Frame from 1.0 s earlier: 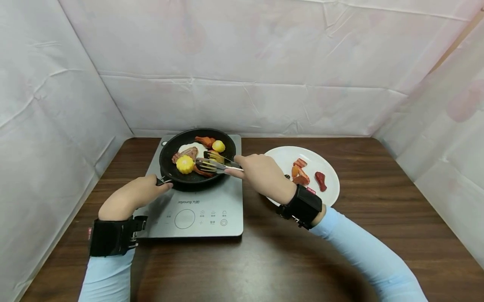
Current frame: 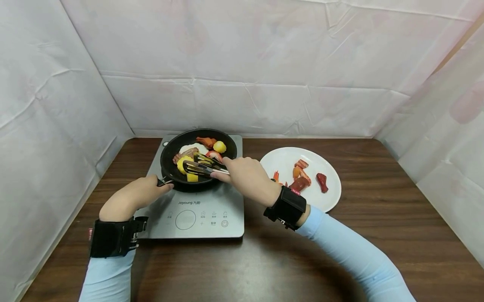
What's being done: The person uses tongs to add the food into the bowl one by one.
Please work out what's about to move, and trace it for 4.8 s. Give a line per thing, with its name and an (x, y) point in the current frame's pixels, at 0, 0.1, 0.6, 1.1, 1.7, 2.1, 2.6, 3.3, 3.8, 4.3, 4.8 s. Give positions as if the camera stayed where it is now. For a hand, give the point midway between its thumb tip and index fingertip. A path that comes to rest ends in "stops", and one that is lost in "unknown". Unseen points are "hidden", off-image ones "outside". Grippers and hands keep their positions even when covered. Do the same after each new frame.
metal tongs: (209, 168) (209, 168) (211, 168) (218, 165) (218, 165) (219, 164) (218, 165) (219, 164) (222, 163) (235, 164) (272, 163)
right hand: (218, 173) (218, 174) (219, 174) (227, 173) (227, 172) (228, 171) (227, 172) (228, 170) (233, 171) (248, 175) (282, 179)

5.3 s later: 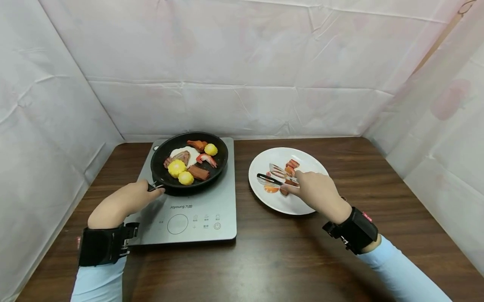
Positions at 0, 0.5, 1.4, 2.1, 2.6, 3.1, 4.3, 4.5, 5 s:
metal tongs: (281, 179) (281, 179) (280, 179) (281, 176) (280, 175) (275, 166) (214, 157) (213, 160) (212, 160)
orange shrimp: (270, 188) (270, 188) (270, 184) (272, 182) (271, 181) (266, 171) (209, 163) (208, 166) (209, 167)
right hand: (292, 190) (290, 191) (289, 190) (291, 187) (290, 187) (287, 178) (226, 167) (224, 171) (222, 168)

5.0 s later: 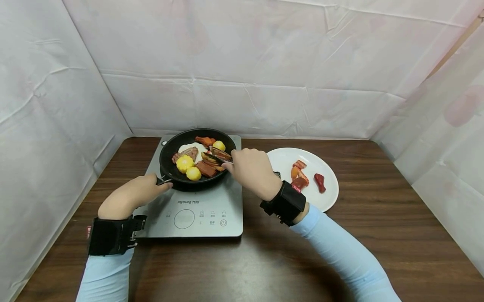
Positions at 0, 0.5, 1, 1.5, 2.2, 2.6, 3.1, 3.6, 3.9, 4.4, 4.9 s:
metal tongs: (221, 158) (229, 148) (232, 150) (233, 151) (275, 148) (304, 161) (308, 174) (306, 172) (306, 172) (306, 170) (306, 166)
right hand: (231, 166) (239, 159) (240, 158) (243, 163) (284, 159) (313, 172) (317, 185) (315, 185) (315, 184) (317, 183) (319, 180)

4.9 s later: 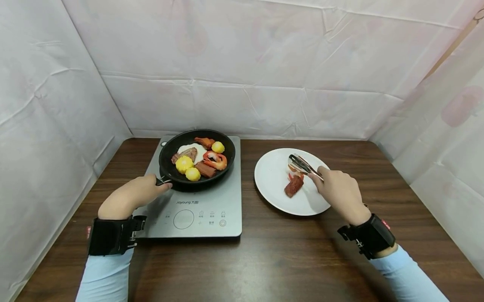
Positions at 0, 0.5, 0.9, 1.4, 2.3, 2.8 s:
metal tongs: (305, 166) (305, 163) (305, 162) (299, 158) (253, 131) (222, 136)
orange chicken piece bunched with a shrimp: (295, 170) (291, 168) (291, 167) (285, 164) (242, 139) (209, 146)
right hand: (318, 180) (317, 177) (317, 177) (310, 174) (266, 146) (231, 147)

